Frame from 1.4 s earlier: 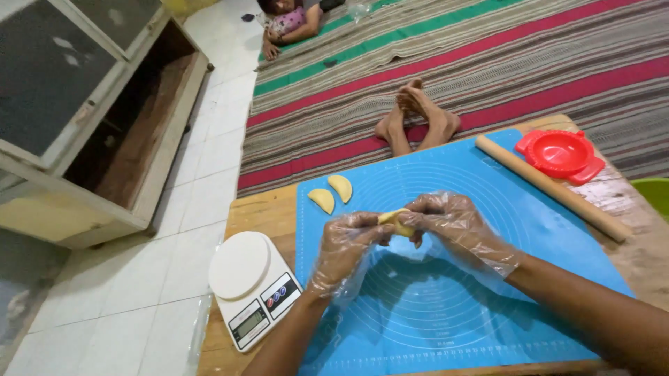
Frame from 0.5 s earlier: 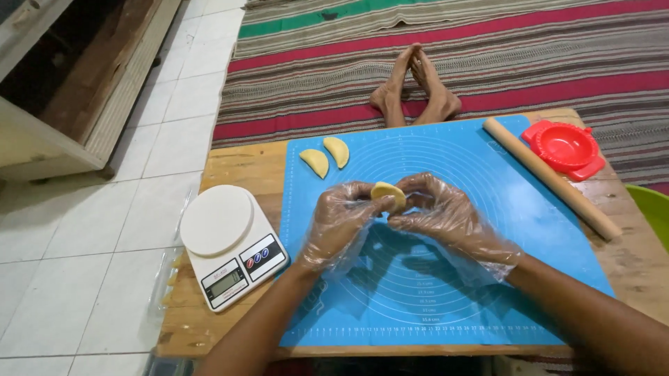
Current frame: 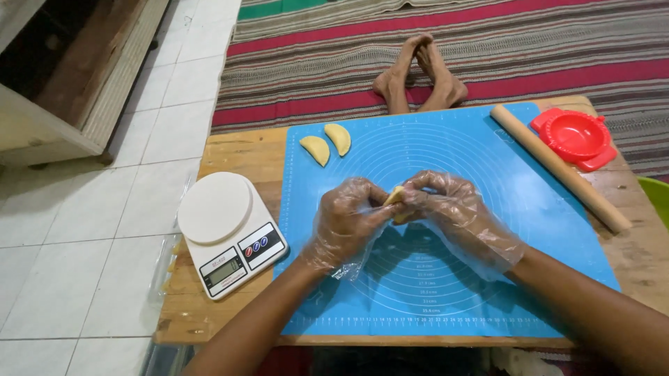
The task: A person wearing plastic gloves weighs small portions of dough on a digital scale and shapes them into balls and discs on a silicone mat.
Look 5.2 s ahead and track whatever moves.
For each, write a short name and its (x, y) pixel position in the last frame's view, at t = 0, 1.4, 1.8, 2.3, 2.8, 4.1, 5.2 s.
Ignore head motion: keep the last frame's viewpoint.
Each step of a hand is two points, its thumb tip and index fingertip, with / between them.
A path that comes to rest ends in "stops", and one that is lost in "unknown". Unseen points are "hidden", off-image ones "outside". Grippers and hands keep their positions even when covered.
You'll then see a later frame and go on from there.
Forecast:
small piece of yellow dough: (395, 197) (403, 186) (403, 188) (401, 196) (407, 184) (408, 178) (401, 185)
left hand: (398, 203)/(392, 200) (420, 210)/(401, 203) (414, 210)/(402, 204) (403, 218)/(400, 175) (399, 199)/(396, 170) (404, 189)/(392, 180) (395, 192)/(393, 180)
right hand: (399, 194)/(398, 196) (411, 184)/(408, 189) (418, 184)/(411, 193) (409, 195)/(414, 177) (407, 197)/(416, 168) (413, 192)/(414, 191) (409, 211)/(408, 170)

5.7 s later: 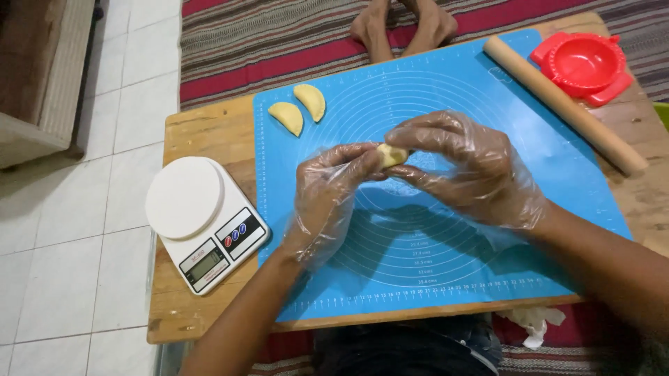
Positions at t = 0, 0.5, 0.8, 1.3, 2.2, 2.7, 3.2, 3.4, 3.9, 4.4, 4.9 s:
left hand: (380, 165)/(379, 151) (381, 163)/(379, 147) (375, 163)/(379, 150) (372, 155)/(379, 148) (378, 165)/(378, 142) (382, 170)/(388, 152) (377, 161)/(377, 147) (375, 155)/(377, 142) (378, 159)/(384, 146) (378, 164)/(381, 144) (380, 170)/(379, 129)
right hand: (397, 174)/(392, 148) (395, 176)/(388, 154) (396, 172)/(386, 148) (391, 174)/(383, 149) (391, 167)/(389, 151) (390, 173)/(398, 147) (394, 179)/(400, 151) (394, 182)/(392, 136) (398, 166)/(398, 143) (400, 173)/(391, 145) (396, 172)/(392, 131)

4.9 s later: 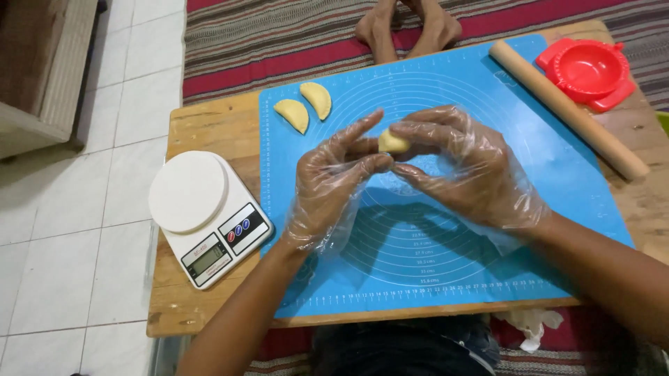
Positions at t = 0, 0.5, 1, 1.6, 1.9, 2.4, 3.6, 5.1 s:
small piece of yellow dough: (393, 142) (392, 148) (387, 159) (402, 144) (396, 153) (392, 147) (393, 162) (394, 149)
left hand: (384, 169)/(383, 127) (383, 159)/(381, 139) (386, 169)/(385, 151) (389, 165)/(386, 148) (384, 172)/(381, 152) (384, 157)/(379, 137) (389, 152)/(382, 149) (388, 156)/(382, 141)
right hand: (400, 171)/(397, 130) (400, 171)/(392, 135) (397, 173)/(390, 153) (398, 173)/(395, 153) (403, 176)/(398, 152) (405, 162)/(401, 138) (389, 165)/(390, 149) (404, 140)/(409, 134)

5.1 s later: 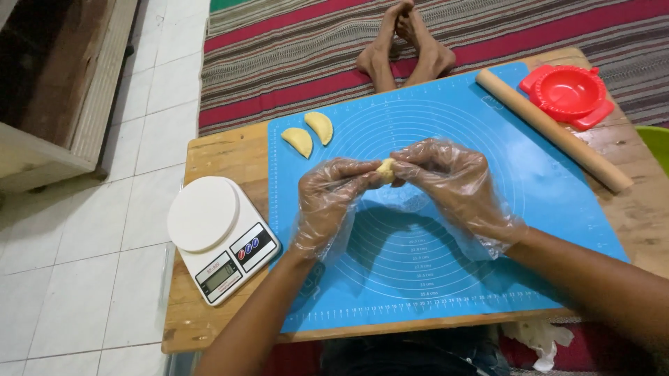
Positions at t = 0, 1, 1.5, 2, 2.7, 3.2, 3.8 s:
small piece of yellow dough: (386, 170) (380, 164) (383, 171) (390, 180) (415, 185) (406, 192) hidden
left hand: (380, 177)/(375, 164) (384, 176)/(371, 155) (386, 187)/(374, 160) (387, 191)/(378, 171) (373, 181)/(370, 166) (371, 178)/(368, 165) (367, 173)/(364, 161)
right hand: (393, 162)/(399, 157) (387, 171)/(392, 149) (396, 178)/(396, 152) (392, 193)/(393, 165) (415, 202)/(404, 183) (410, 200)/(393, 185) (396, 199)/(393, 192)

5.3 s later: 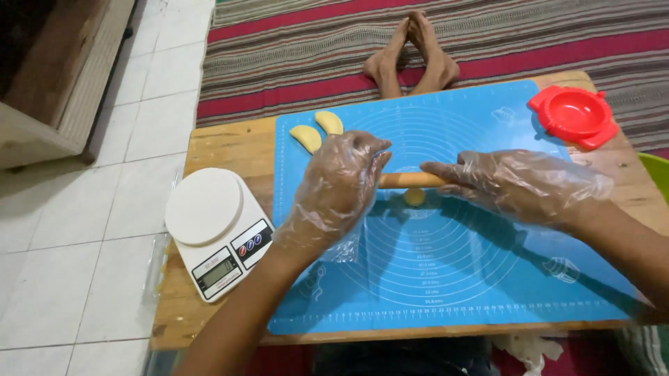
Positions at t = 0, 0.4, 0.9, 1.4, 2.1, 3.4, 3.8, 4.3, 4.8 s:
wooden rolling pin: (420, 180) (430, 186) (434, 192) (429, 196) (432, 210) (422, 190) (417, 174) (412, 161) (417, 173)
left hand: (387, 156)/(388, 143) (418, 170)/(407, 156) (417, 172)/(405, 143) (418, 176)/(405, 145) (429, 206)/(411, 166) (416, 163)/(391, 127) (409, 140)/(384, 108) (404, 123)/(382, 89) (418, 150)/(393, 103)
right hand: (459, 189)/(431, 160) (447, 199)/(418, 170) (424, 184)/(428, 147) (427, 181)/(427, 145) (431, 210)/(431, 164) (421, 167)/(425, 132) (414, 143)/(417, 111) (411, 118)/(416, 96) (413, 147)/(418, 118)

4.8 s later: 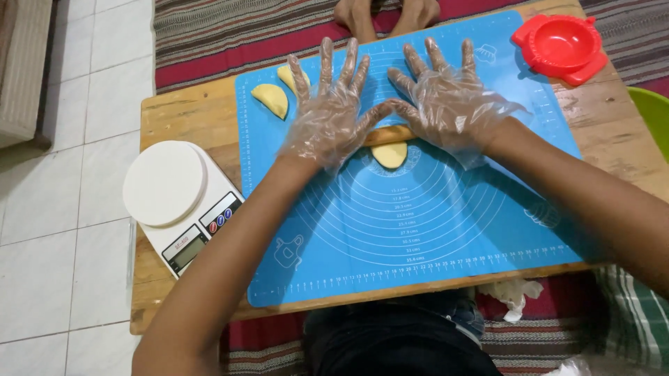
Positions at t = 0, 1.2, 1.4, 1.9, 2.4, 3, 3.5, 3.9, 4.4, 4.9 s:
small piece of yellow dough: (389, 153) (395, 187) (395, 195) (398, 216) (398, 193) (393, 164) (388, 141) (388, 145) (414, 133) (462, 124)
wooden rolling pin: (393, 134) (404, 182) (404, 189) (405, 205) (405, 185) (399, 157) (395, 135) (395, 138) (420, 139) (426, 138)
left hand: (392, 109)/(366, 57) (394, 178)/(373, 123) (396, 189)/(371, 132) (396, 212)/(371, 157) (396, 174)/(366, 130) (392, 129)/(359, 88) (383, 96)/(355, 63) (389, 131)/(367, 137) (389, 153)/(387, 122) (402, 155)/(408, 151)
right hand: (389, 105)/(396, 72) (405, 182)/(413, 128) (406, 195)/(417, 140) (419, 227)/(419, 163) (411, 185)/(418, 136) (400, 128)/(411, 87) (391, 88)/(402, 50) (398, 127)/(401, 101) (422, 145)/(426, 133) (435, 141)/(430, 132)

